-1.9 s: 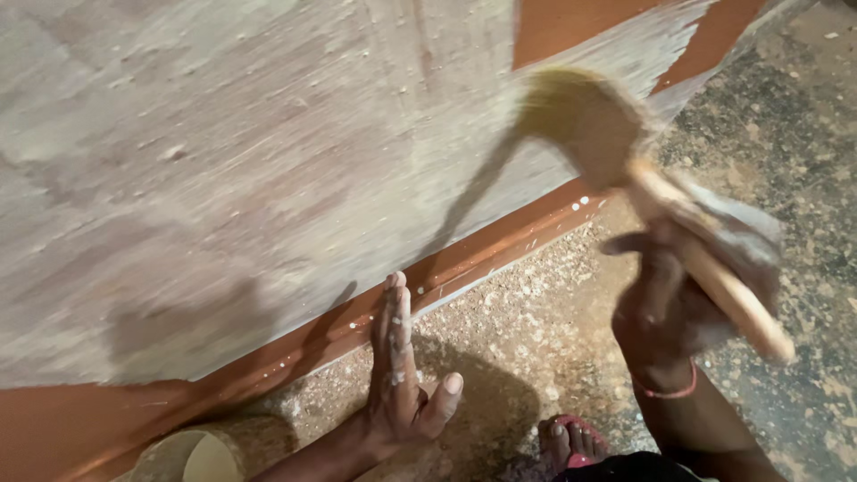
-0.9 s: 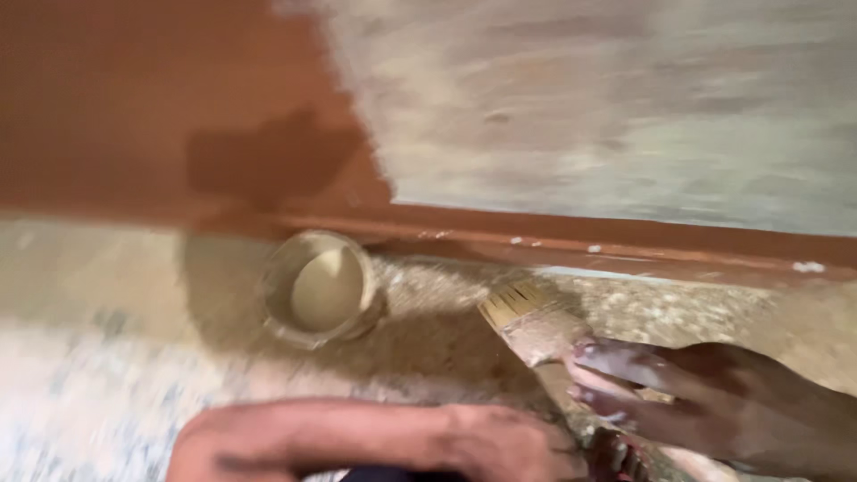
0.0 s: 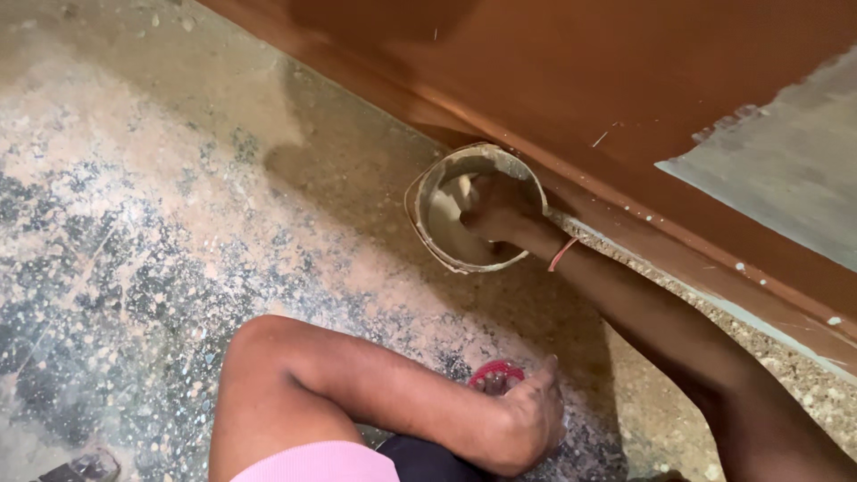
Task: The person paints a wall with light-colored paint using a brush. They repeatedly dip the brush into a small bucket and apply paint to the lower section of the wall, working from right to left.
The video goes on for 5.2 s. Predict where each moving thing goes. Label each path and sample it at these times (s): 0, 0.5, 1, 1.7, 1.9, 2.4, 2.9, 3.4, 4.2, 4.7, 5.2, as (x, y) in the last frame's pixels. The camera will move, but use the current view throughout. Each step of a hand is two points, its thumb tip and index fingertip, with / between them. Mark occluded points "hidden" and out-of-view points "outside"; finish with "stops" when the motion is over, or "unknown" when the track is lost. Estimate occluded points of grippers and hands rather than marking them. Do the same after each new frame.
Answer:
wooden-handled paintbrush: (466, 191) (523, 228) (557, 267) (558, 224) (560, 228) (553, 233) (576, 246) (541, 243) (722, 369) outside outside
left hand: (524, 443)/(547, 409) (531, 434)/(542, 414) (519, 460)/(536, 450) (506, 464)/(532, 466) (503, 461)/(527, 459) (503, 461)/(524, 460) (501, 462)/(524, 457) (497, 461)/(521, 457) (537, 474)/(549, 467) outside unknown
right hand: (464, 218)/(475, 208) (564, 261)/(521, 239) (600, 312)/(571, 290) (584, 223)/(578, 214) (573, 232)/(577, 224) (563, 249)/(557, 230) (585, 268)/(581, 245) (552, 262)/(550, 238) (765, 403)/(728, 394) outside outside

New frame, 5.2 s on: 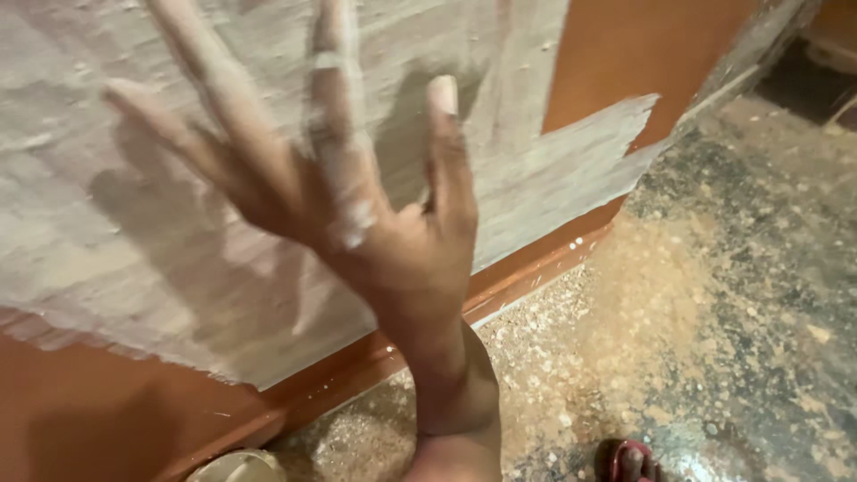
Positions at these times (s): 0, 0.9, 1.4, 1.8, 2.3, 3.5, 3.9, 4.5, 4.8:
wooden-handled paintbrush: (649, 229) (765, 73) (707, 69) hidden hidden (558, 179) (461, 236) (470, 331) (460, 357)
left hand: (417, 50)/(332, 2) (549, 140)/outside (553, 117)/outside (515, 132)/outside (446, 184)/(353, 52) (300, 194)/(132, 103) (317, 191)/(158, 108) (347, 204)/(264, 105) (341, 229)/(277, 132)
right hand: (337, 202)/(339, 176) (800, 95)/(761, 96) (729, 70)/(708, 81) (720, 83)/(701, 85) (696, 129)/(681, 117) (575, 225)/(549, 191) (494, 263)/(451, 236) (486, 345)/(469, 319) (473, 360)/(462, 338)

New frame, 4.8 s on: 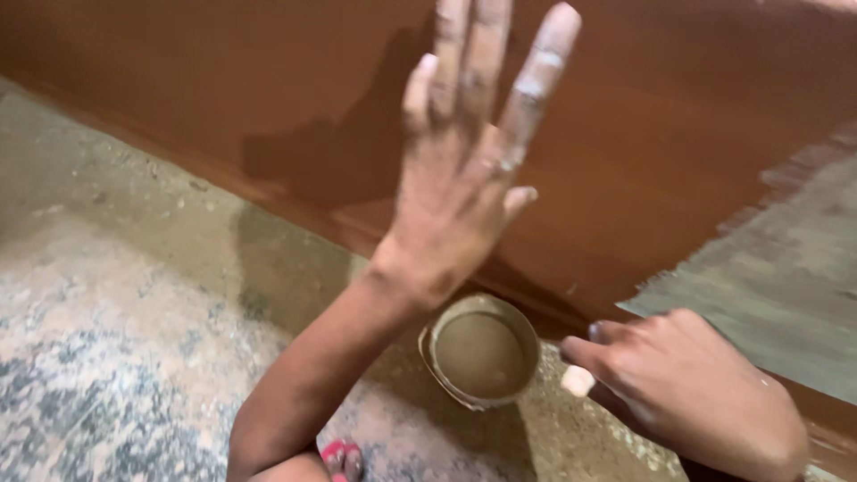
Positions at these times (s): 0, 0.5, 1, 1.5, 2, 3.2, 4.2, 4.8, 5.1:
wooden-handled paintbrush: (576, 375) (600, 374) (684, 240) (729, 166) (696, 189) (665, 256) (682, 239) (746, 189) (827, 140)
left hand: (521, 182)/(543, 44) (529, 188)/(513, 63) (506, 139)/(487, 21) (489, 136)/(489, 15) (461, 121)/(477, 27) (494, 142)/(493, 21) (492, 143)/(483, 32) stops
right hand: (591, 388)/(587, 358) (629, 369)/(626, 358) (646, 332)/(635, 292) (668, 231)/(683, 210) (679, 224)/(690, 216) (667, 308)/(670, 290) (674, 291)/(679, 272) (716, 270)/(726, 241) (730, 213)/(745, 185)

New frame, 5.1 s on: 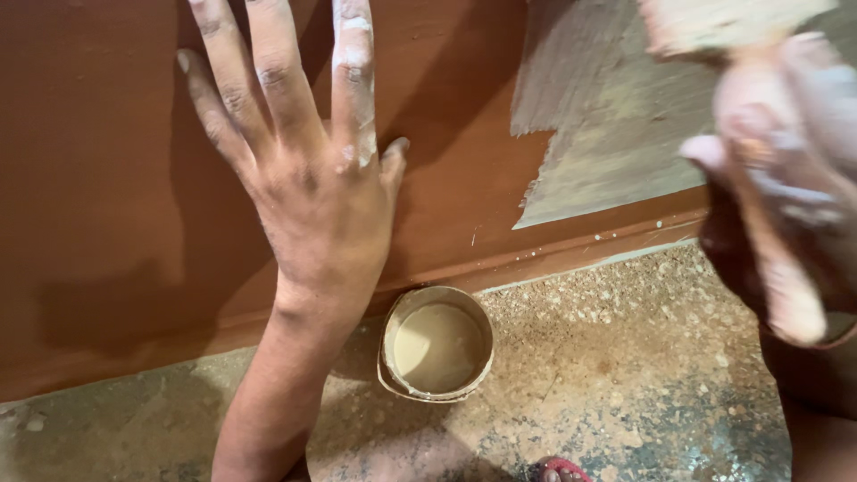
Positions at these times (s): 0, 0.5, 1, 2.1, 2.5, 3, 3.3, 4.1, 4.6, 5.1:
wooden-handled paintbrush: (750, 83) (612, 230) (722, 103) (745, 83) (603, 186) (604, 203) (728, 84) (584, 223) (581, 238) (636, 145)
right hand: (666, 174)/(679, 144) (621, 285)/(616, 263) (657, 206)/(663, 179) (648, 231)/(653, 195) (602, 250)/(599, 225) (618, 271)/(618, 229) (646, 208)/(660, 166) (591, 277)/(584, 256) (594, 295)/(587, 267) (623, 227)/(637, 188)

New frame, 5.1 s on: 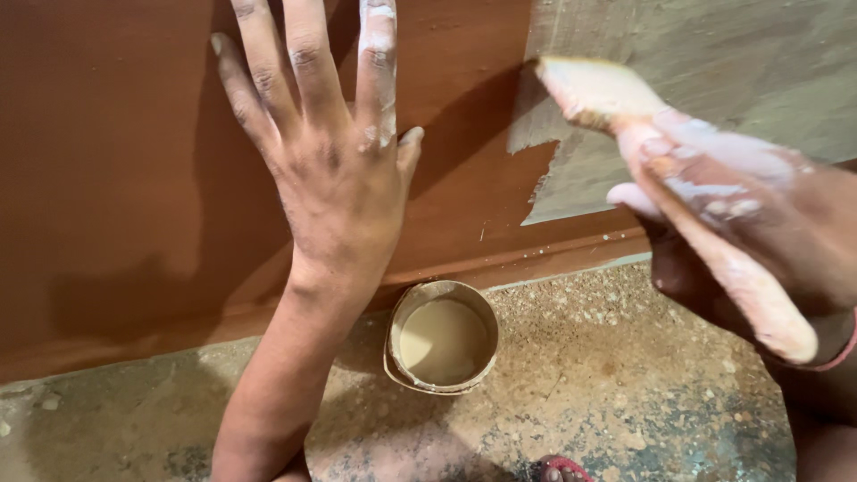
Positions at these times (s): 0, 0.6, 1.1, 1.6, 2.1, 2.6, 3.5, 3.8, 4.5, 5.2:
wooden-handled paintbrush: (639, 137) (669, 78) (588, 196) (672, 94) (597, 198) (649, 104) (572, 247) (575, 211) (647, 130) (591, 179)
right hand: (625, 217)/(639, 179) (618, 159)/(636, 124) (591, 255)/(581, 232) (620, 184)/(634, 162) (599, 252)/(596, 227) (623, 175)/(640, 148) (580, 296)/(570, 268) (578, 274)/(580, 237) (608, 219)/(623, 182) (593, 242)/(591, 222)

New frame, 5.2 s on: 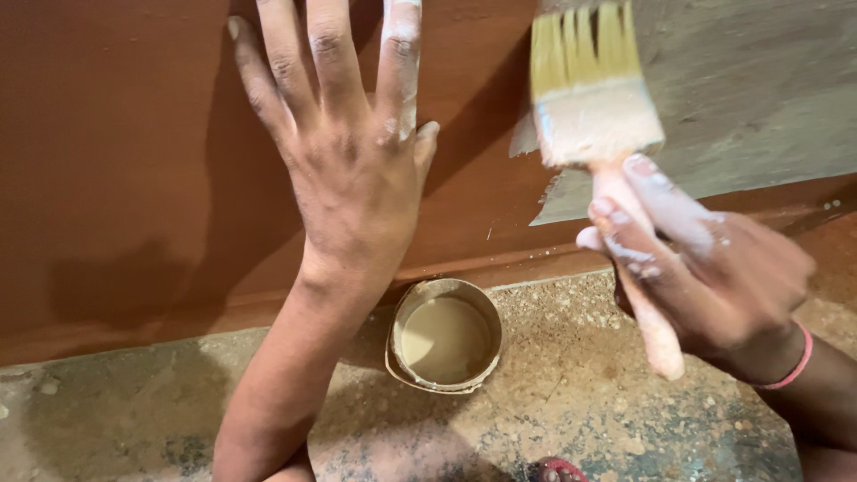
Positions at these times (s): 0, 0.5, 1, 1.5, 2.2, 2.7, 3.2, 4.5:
wooden-handled paintbrush: (609, 175) (596, 201) (683, 123) (716, 109) (618, 235) (662, 149) (623, 206) (553, 240)
left hand: (424, 128)/outside (420, 122)/outside (439, 132)/outside (440, 141)/outside (437, 143)/outside (441, 139)/outside (437, 135)/outside (416, 127)/outside
right hand: (607, 240)/(607, 220) (606, 260)/(610, 227) (681, 229)/(689, 162) (725, 198)/(728, 154) (645, 276)/(633, 254) (671, 259)/(680, 188) (624, 281)/(629, 247) (559, 303)/(554, 267)

